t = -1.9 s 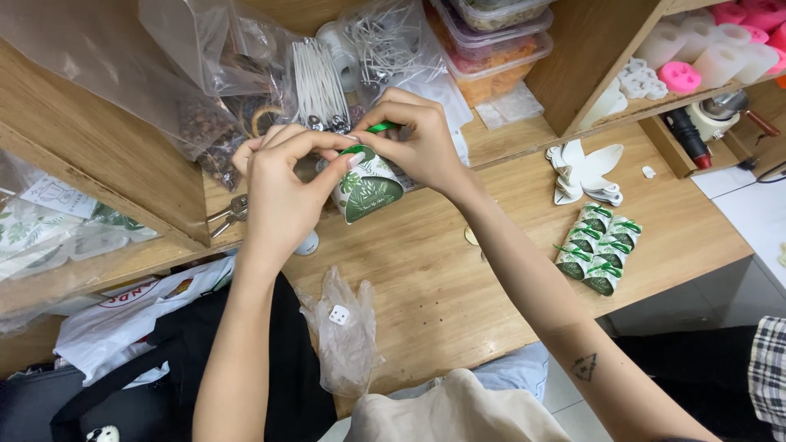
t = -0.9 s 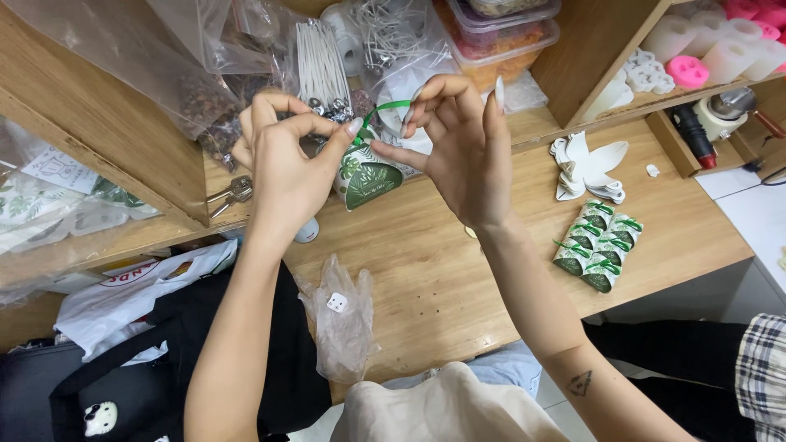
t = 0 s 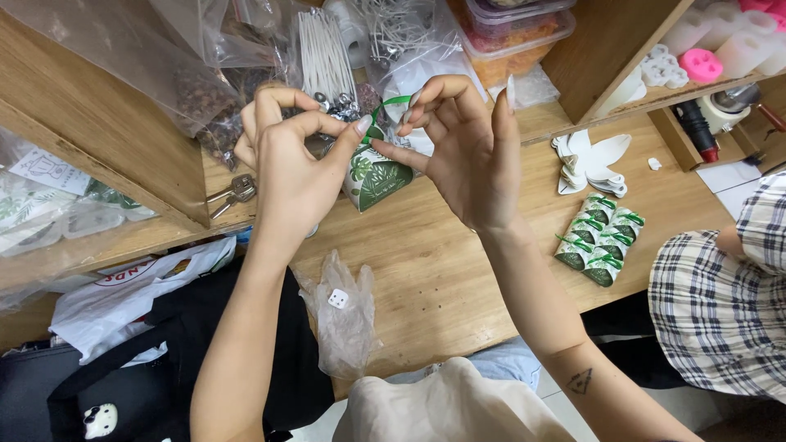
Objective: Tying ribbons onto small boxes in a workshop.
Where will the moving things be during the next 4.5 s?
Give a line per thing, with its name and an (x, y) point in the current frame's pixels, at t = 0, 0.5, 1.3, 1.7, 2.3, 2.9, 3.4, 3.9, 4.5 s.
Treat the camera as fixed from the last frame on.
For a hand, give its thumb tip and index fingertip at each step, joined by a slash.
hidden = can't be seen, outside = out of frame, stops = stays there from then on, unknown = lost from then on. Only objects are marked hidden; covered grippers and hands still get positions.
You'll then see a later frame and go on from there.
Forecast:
green ribbon: (379, 109) (398, 113) (373, 168) (379, 188) (424, 149) (391, 104) (384, 104) (378, 106) (377, 97)
left hand: (363, 131)/(347, 136) (362, 133)/(351, 133) (367, 130)/(353, 132) (366, 128)/(351, 129) (364, 132)/(347, 132) (365, 134)/(352, 133) (370, 146)/(359, 137) (373, 144)/(365, 124) (380, 136)/(376, 132)
right hand: (509, 92)/(428, 114) (569, 75)/(482, 91) (365, 194)/(393, 128) (393, 172)/(380, 149) (409, 139)/(416, 134) (399, 89)/(399, 85) (391, 86)/(390, 84) (383, 89)/(378, 86) (382, 92)/(376, 89)

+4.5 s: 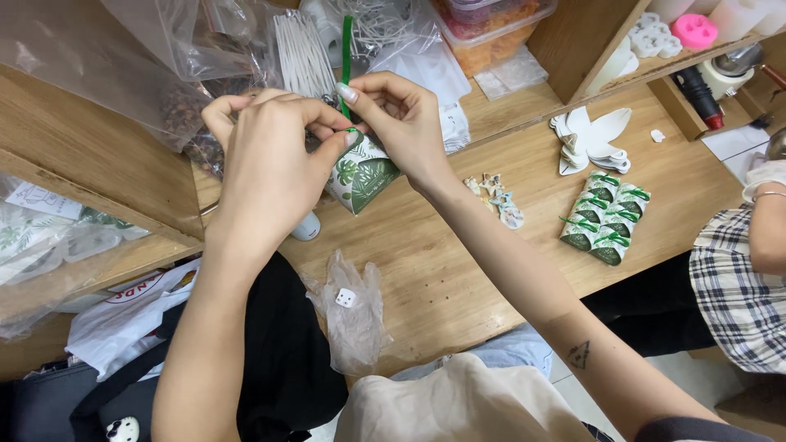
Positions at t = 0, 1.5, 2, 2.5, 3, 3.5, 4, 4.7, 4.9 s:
green and white leaf-patterned gift box: (362, 173) (365, 175) (356, 179) stops
green ribbon: (345, 98) (349, 136) (343, 141) (337, 137) (338, 145) (340, 147) (339, 148) (344, 148) (345, 145)
left hand: (350, 137)/(345, 133) (352, 138)/(334, 135) (344, 139)/(328, 137) (338, 144)/(325, 143) stops
right hand: (352, 92)/(346, 90) (452, 82)/(413, 103) (445, 80)/(409, 105) (431, 79)/(398, 102) (439, 79)/(402, 106) (438, 75)/(403, 107) (435, 77)/(402, 105) (430, 76)/(393, 108) (418, 75)/(380, 106)

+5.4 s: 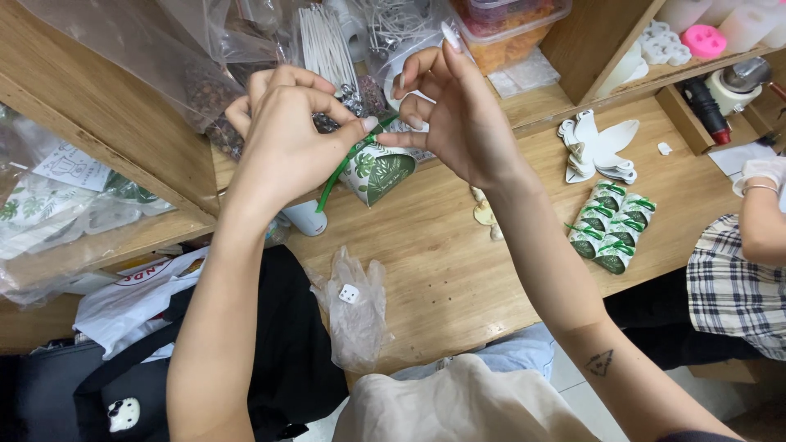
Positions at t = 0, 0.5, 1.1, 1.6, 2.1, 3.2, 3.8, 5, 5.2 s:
green and white leaf-patterned gift box: (377, 169) (376, 167) (376, 164) (373, 163) (370, 166) (367, 163) (364, 158) (360, 162) (359, 163)
green ribbon: (364, 141) (361, 139) (367, 130) (370, 128) (359, 137) (361, 122) (362, 121) (340, 137) (342, 137)
left hand: (366, 133)/(353, 128) (366, 132)/(350, 127) (358, 125)/(346, 120) (360, 126)/(344, 120) (360, 127)/(347, 121) (350, 136)/(337, 120) (345, 131)/(342, 112) (355, 118)/(353, 110) (356, 120)/(350, 112)
right hand: (453, 44)/(414, 84) (462, 61)/(421, 91) (506, 34)/(453, 67) (395, 121)/(396, 70) (380, 146)/(408, 136) (383, 105)/(388, 102) (374, 111)/(377, 106) stops

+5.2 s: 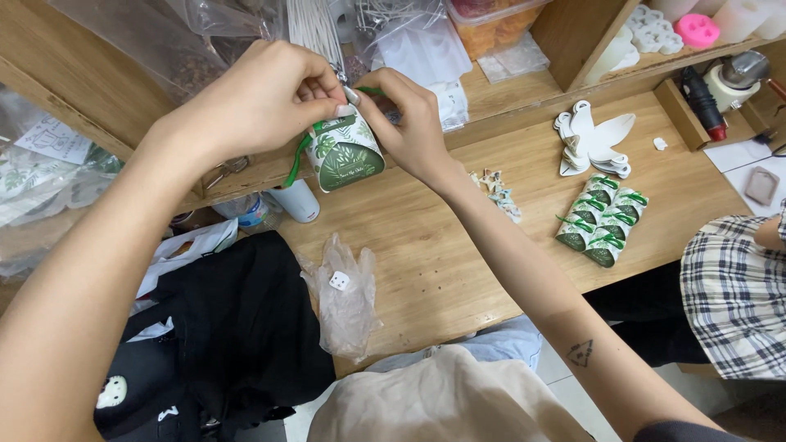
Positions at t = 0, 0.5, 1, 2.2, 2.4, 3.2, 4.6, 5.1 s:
green ribbon: (327, 124) (334, 123) (328, 124) (330, 134) (345, 126) (358, 120) (337, 130) (337, 127)
left hand: (341, 108)/(335, 99) (337, 107)/(333, 101) (342, 109)/(332, 111) (346, 119)/(334, 116) (349, 116)/(343, 111) (349, 128)/(357, 116) (366, 172)/(354, 146) (354, 157)/(351, 138)
right hand: (360, 96)/(360, 90) (358, 163)/(373, 105) (353, 160)/(366, 110) (358, 153)/(363, 142) (391, 138)/(395, 136) (387, 133)/(391, 108) (384, 151)/(390, 147) (382, 165)/(386, 155)

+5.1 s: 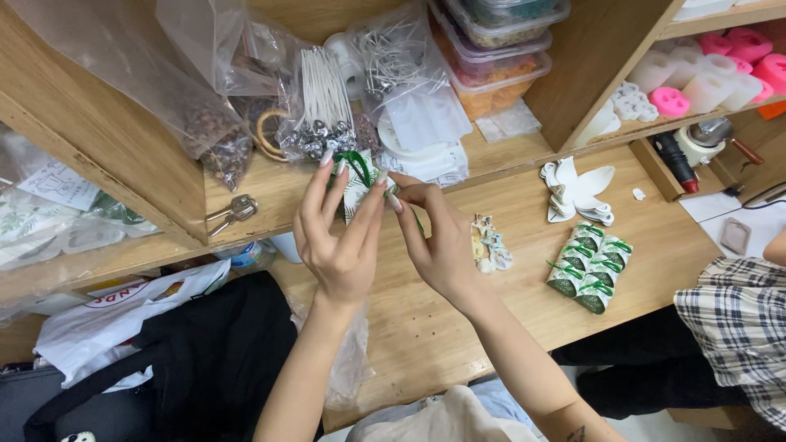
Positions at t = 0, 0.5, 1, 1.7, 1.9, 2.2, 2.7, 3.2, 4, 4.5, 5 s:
green ribbon: (360, 167) (358, 162) (365, 174) (372, 171) (380, 176) (380, 178) (380, 181) (363, 175) (373, 183) (349, 179) (367, 190)
left hand: (375, 198)/(378, 180) (371, 193)/(381, 179) (376, 195)/(376, 183) (377, 190)/(376, 178) (371, 188)/(376, 172) (379, 199)/(383, 184) (375, 200)/(374, 200) (374, 204)/(375, 194) (383, 208)/(377, 204) (376, 216)/(375, 213) (364, 203)/(364, 196)
right hand: (400, 205)/(405, 195) (358, 127)/(334, 117) (330, 131)/(338, 146) (406, 192)/(402, 187) (394, 208)/(393, 188) (409, 199)/(396, 184) (419, 199)/(409, 212) (397, 221)/(404, 232) (359, 195)/(379, 153) (375, 192)/(376, 180) (404, 207)/(409, 204)

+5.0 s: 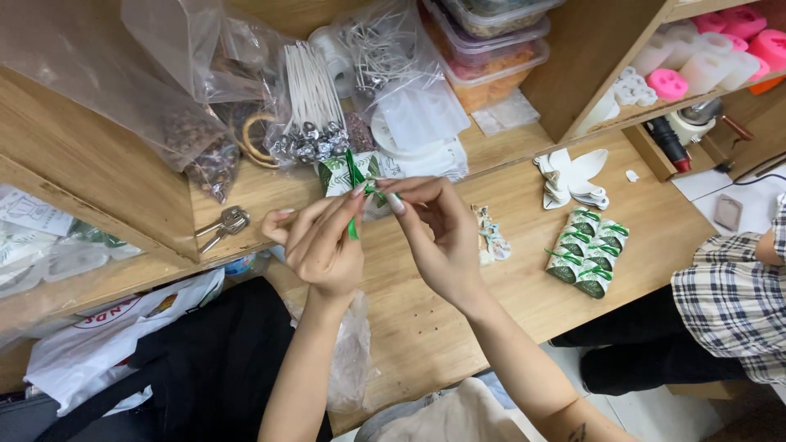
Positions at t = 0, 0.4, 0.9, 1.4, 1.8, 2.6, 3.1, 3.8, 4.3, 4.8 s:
green and white leaf-patterned gift box: (352, 179) (361, 178) (361, 178) (354, 184) (350, 186) (335, 177) (342, 184) (347, 184) (350, 184) (342, 178)
green ribbon: (359, 187) (367, 180) (366, 182) (358, 181) (346, 177) (327, 176) (338, 185) (332, 175) (328, 167) (330, 165)
left hand: (356, 201)/(356, 193) (367, 204)/(369, 196) (362, 208)/(365, 199) (349, 211)/(350, 204) (344, 207)/(338, 201) (333, 199)/(326, 199) (340, 199)/(331, 198) (344, 198)/(336, 195) (343, 201)/(343, 196) (362, 203)/(362, 202)
right hand: (395, 201)/(401, 199) (399, 207)/(402, 200) (396, 203)/(415, 162) (364, 229)/(342, 145) (356, 224)/(340, 140) (342, 156)/(306, 140) (340, 176)/(332, 164) (306, 155)/(319, 125) (318, 163)/(331, 156) (310, 148)/(317, 142)

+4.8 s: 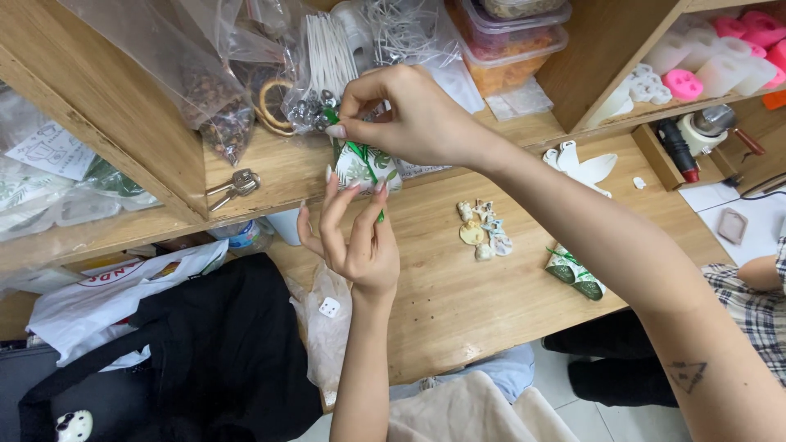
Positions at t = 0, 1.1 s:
green and white leaf-patterned gift box: (367, 166) (384, 188)
green ribbon: (357, 151) (382, 182)
left hand: (384, 192)/(385, 191) (430, 229)/(348, 189)
right hand: (340, 133)/(347, 128) (410, 231)/(406, 167)

